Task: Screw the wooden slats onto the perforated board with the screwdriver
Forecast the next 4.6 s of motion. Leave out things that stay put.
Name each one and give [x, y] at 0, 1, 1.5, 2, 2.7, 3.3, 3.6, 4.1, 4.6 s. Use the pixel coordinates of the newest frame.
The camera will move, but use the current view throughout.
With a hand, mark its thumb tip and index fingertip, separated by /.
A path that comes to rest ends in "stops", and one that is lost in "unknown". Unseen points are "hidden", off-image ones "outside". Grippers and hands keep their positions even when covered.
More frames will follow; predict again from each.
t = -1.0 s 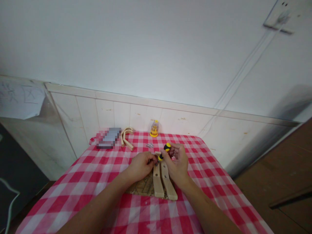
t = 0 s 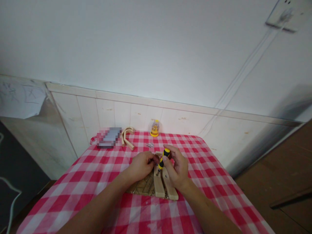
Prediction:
yellow and black screwdriver: [164, 159] [166, 155] [164, 153] [163, 152] [165, 155] [164, 159] stops
right hand: [165, 156]/[164, 147] [166, 151]/[170, 145] [165, 150]/[167, 141] [163, 150]/[167, 142] [165, 150]/[171, 146] [164, 154]/[168, 147] [165, 155]/[165, 146] stops

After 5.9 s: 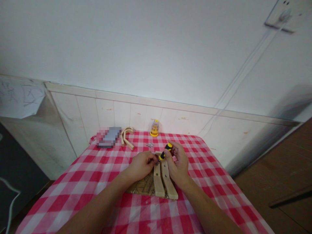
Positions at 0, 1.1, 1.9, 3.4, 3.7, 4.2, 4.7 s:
yellow and black screwdriver: [165, 152] [163, 152] [165, 156] [163, 158] [164, 158] [165, 152] [164, 151]

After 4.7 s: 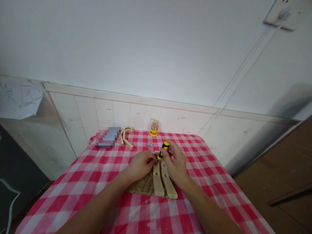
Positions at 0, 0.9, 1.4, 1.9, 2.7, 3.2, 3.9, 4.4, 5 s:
yellow and black screwdriver: [163, 151] [163, 152] [164, 157] [163, 159] [163, 158] [162, 159] [162, 158] [164, 151] [162, 150]
right hand: [163, 149]/[164, 140] [162, 149]/[168, 144] [163, 153]/[167, 146] [166, 156]/[163, 145] [166, 154]/[164, 144] [162, 155]/[163, 147] [160, 152]/[166, 149] [165, 148]/[168, 140] [165, 148]/[164, 138]

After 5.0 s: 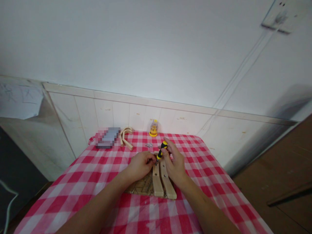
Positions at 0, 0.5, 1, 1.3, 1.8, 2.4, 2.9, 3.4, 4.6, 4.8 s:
yellow and black screwdriver: [162, 150] [161, 151] [161, 151] [161, 152] [162, 158] [162, 158] [163, 158] [164, 152] [161, 152] [161, 152]
right hand: [164, 149]/[163, 138] [162, 149]/[162, 139] [161, 149]/[163, 140] [162, 150]/[164, 142] [162, 154]/[164, 146] [160, 154]/[164, 147] [159, 152]/[167, 149] [164, 148]/[169, 142] [163, 150]/[163, 140] [162, 150]/[162, 140]

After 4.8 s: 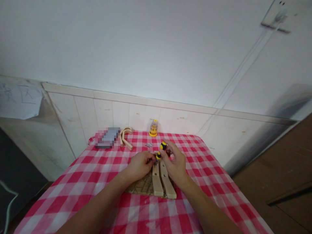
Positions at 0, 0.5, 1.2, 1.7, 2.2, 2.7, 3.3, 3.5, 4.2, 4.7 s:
yellow and black screwdriver: [161, 151] [161, 151] [163, 158] [161, 158] [162, 158] [163, 156] [162, 151] stops
right hand: [162, 150]/[162, 140] [161, 150]/[163, 141] [162, 153]/[165, 145] [162, 156]/[163, 146] [160, 153]/[165, 147] [162, 151]/[168, 146] [163, 149]/[165, 141] stops

